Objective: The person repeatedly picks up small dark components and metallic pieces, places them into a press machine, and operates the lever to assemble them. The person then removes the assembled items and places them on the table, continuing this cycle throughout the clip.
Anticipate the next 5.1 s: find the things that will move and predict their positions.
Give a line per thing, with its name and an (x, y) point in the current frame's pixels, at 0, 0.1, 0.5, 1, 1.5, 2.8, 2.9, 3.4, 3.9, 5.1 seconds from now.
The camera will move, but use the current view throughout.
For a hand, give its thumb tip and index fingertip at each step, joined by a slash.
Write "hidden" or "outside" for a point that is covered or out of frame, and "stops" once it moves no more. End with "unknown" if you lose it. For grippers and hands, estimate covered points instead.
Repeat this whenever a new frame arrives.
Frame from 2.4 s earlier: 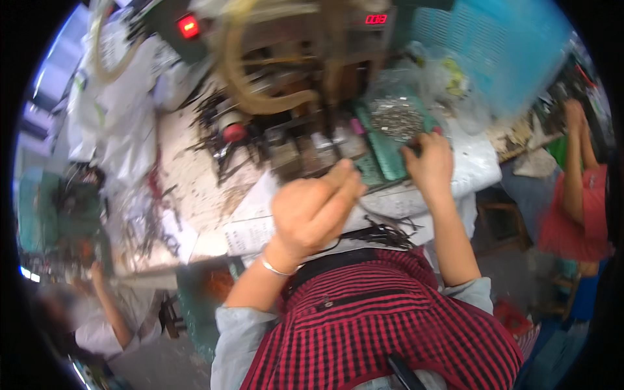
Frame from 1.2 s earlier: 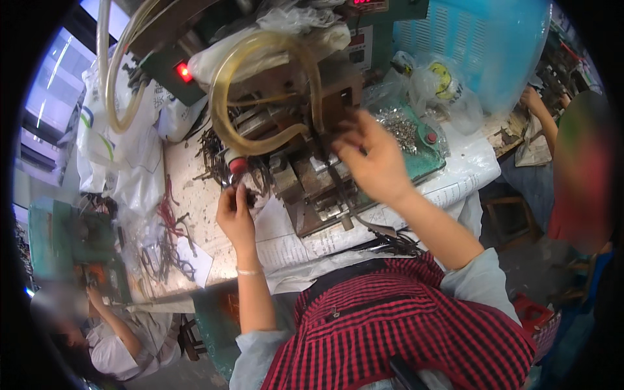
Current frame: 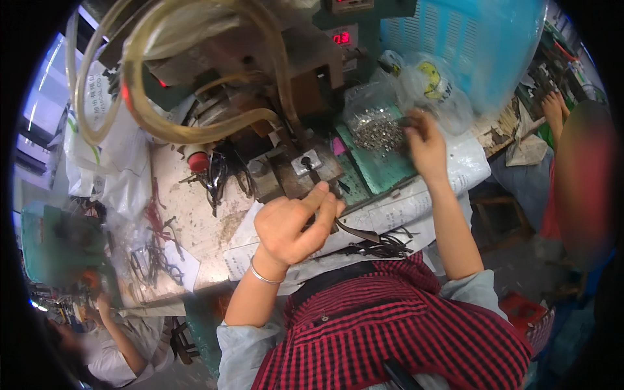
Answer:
dark eyeglass temple arm: hidden hidden hidden hidden (202, 184) (342, 217) (340, 218) hidden hidden hidden
left hand: (333, 200)/(335, 198) (331, 199)/(333, 197) (298, 254)/(293, 249) (240, 134)/(233, 132) (197, 184)/(199, 176) (347, 226)/(340, 211) (347, 226)/(340, 211) outside/(369, 374) (236, 200)/(227, 213) (231, 147)/(217, 153)
right hand: (411, 127)/(407, 112) (401, 147)/(402, 137) (390, 161)/(394, 159) (390, 135)/(389, 129) (357, 141)/(357, 123) (406, 134)/(404, 120) (408, 134)/(407, 123) (402, 156)/(404, 152) (376, 143)/(379, 137) (332, 130)/(344, 97)

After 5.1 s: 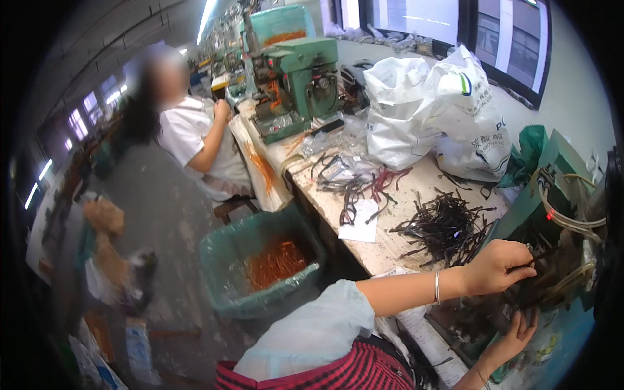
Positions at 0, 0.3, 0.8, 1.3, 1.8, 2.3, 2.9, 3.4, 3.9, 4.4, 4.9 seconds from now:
dark eyeglass temple arm: (522, 266) (520, 279) (526, 258) (490, 348) (493, 348) (499, 341) (499, 341) (499, 341) hidden hidden hidden
dark eyeglass temple arm: hidden hidden hidden hidden hidden hidden hidden (430, 236) (478, 264) (467, 348) (475, 349)
left hand: (530, 274)/(524, 266) (527, 289)/(519, 280) (534, 269)/(528, 263) (482, 345)/(494, 338) (490, 339)/(498, 338) (473, 343)/(484, 336) (435, 243)/(439, 240) (445, 240)/(440, 244) (489, 269)/(491, 267) (485, 347)/(493, 343) (463, 348)/(479, 340)
right hand: (521, 312)/(537, 306) (523, 321)/(537, 308) (516, 314)/(536, 307) (505, 348)/(513, 337) (523, 349)/(531, 343) (496, 358)/(498, 358) (499, 368)/(502, 365) (514, 329)/(524, 321) (508, 311)/(528, 301) (531, 348)/(545, 342) (495, 355)/(496, 354)

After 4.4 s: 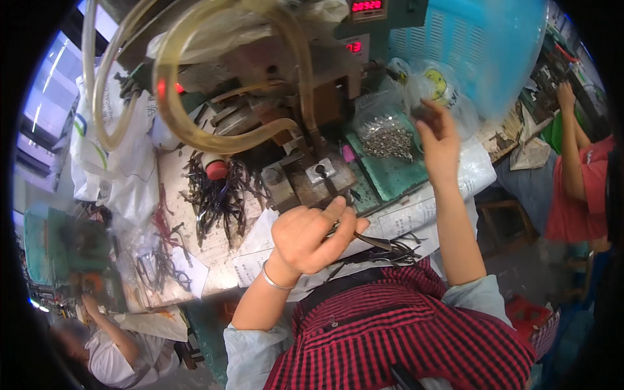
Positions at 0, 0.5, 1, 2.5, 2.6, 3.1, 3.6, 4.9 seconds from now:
dark eyeglass temple arm: (351, 231) (360, 217) (360, 217) hidden hidden hidden hidden hidden
left hand: (358, 217)/(353, 213) (340, 247)/(333, 236) (224, 186)/(221, 183) (351, 214)/(344, 213) (348, 211)/(346, 212) (347, 265)/(356, 252) (218, 213)/(215, 207) (197, 205)/(207, 197)
right hand: (417, 124)/(422, 101) (397, 169)/(398, 167) (395, 154)/(393, 148) (391, 168)/(383, 161) (404, 150)/(399, 142) (394, 168)/(399, 166) (389, 148)/(389, 140) (320, 167)/(328, 130)

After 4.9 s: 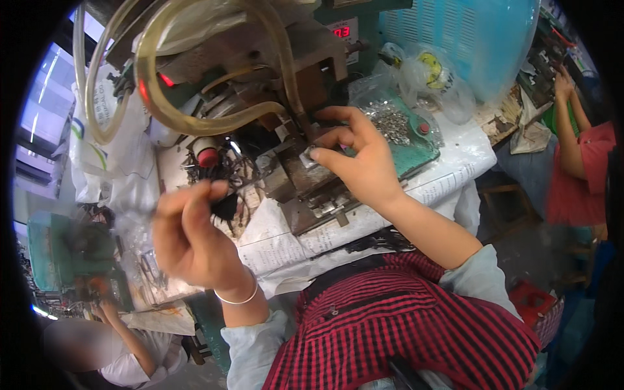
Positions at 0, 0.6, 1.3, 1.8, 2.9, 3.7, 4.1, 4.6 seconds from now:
dark eyeglass temple arm: (210, 197) (350, 214) (357, 203) (357, 203) hidden hidden hidden hidden
dark eyeglass temple arm: hidden hidden hidden hidden (256, 189) (345, 211) (345, 204) (345, 204)
left hand: (190, 194)/(201, 186) (348, 202)/(345, 196) (342, 214)/(341, 203) (230, 183)/(221, 181) (264, 201)/(254, 202) (344, 199)/(345, 189) (211, 207)/(206, 206) (205, 213)/(205, 203)
right hand: (314, 152)/(322, 115) (392, 143)/(383, 128) (394, 154)/(396, 150) (390, 135)/(389, 128) (318, 172)/(325, 122) (405, 153)/(405, 145) (405, 134)/(404, 131) (445, 159)/(446, 154)

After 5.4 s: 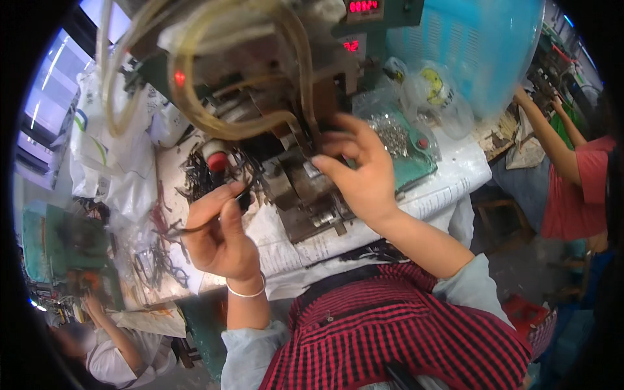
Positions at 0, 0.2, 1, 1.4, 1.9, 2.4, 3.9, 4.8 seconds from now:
dark eyeglass temple arm: (220, 212) (304, 226) (345, 219) (351, 216) (351, 216) (351, 216) hidden hidden
dark eyeglass temple arm: hidden hidden hidden hidden (235, 184) (212, 189) (346, 217) (346, 217)
left hand: (230, 200)/(223, 197) (325, 218)/(319, 212) (338, 196)/(342, 192) (227, 233)/(222, 227) (238, 188)/(235, 180) (220, 186)/(222, 194) (220, 224)/(214, 219) (228, 190)/(232, 186)
right hand: (319, 159)/(332, 117) (334, 188)/(326, 131) (397, 172)/(397, 162) (397, 157)/(397, 154) (442, 172)/(443, 165) (344, 150)/(342, 137) (409, 154)/(408, 150) (333, 150)/(336, 127)

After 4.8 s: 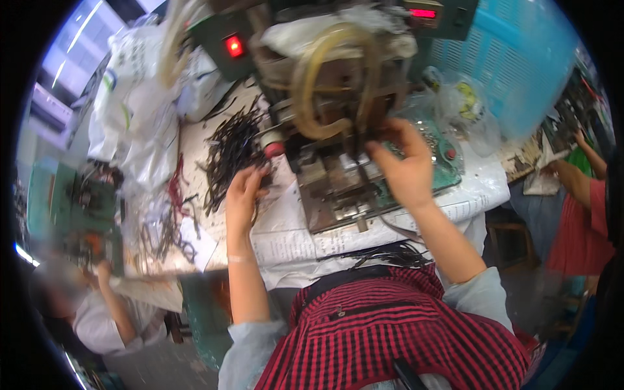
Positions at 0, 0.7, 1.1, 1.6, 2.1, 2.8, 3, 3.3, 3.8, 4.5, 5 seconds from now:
dark eyeglass temple arm: (256, 200) (363, 231) (258, 142) (387, 219) (378, 212) (378, 212) (378, 212) (378, 212) hidden hidden hidden
dark eyeglass temple arm: hidden hidden hidden hidden hidden (219, 174) (218, 177) (252, 181) (315, 212) (241, 166) (377, 217)
left hand: (255, 171)/(259, 167) (361, 220)/(357, 217) (269, 145)/(272, 144) (383, 218)/(383, 212) (356, 241)/(359, 232) (224, 174)/(222, 169) (217, 178)/(214, 164) (247, 178)/(254, 183) (328, 208)/(329, 203) (271, 155)/(262, 150) (373, 198)/(380, 195)
right hand: (371, 146)/(377, 125) (353, 161)/(364, 124) (361, 158)/(373, 110) (445, 126)/(455, 104) (418, 172)/(422, 170) (464, 183)/(467, 176) (453, 186)/(454, 178) (366, 153)/(370, 134) (368, 192)/(377, 127) (370, 175)/(350, 157) (449, 144)/(448, 134)

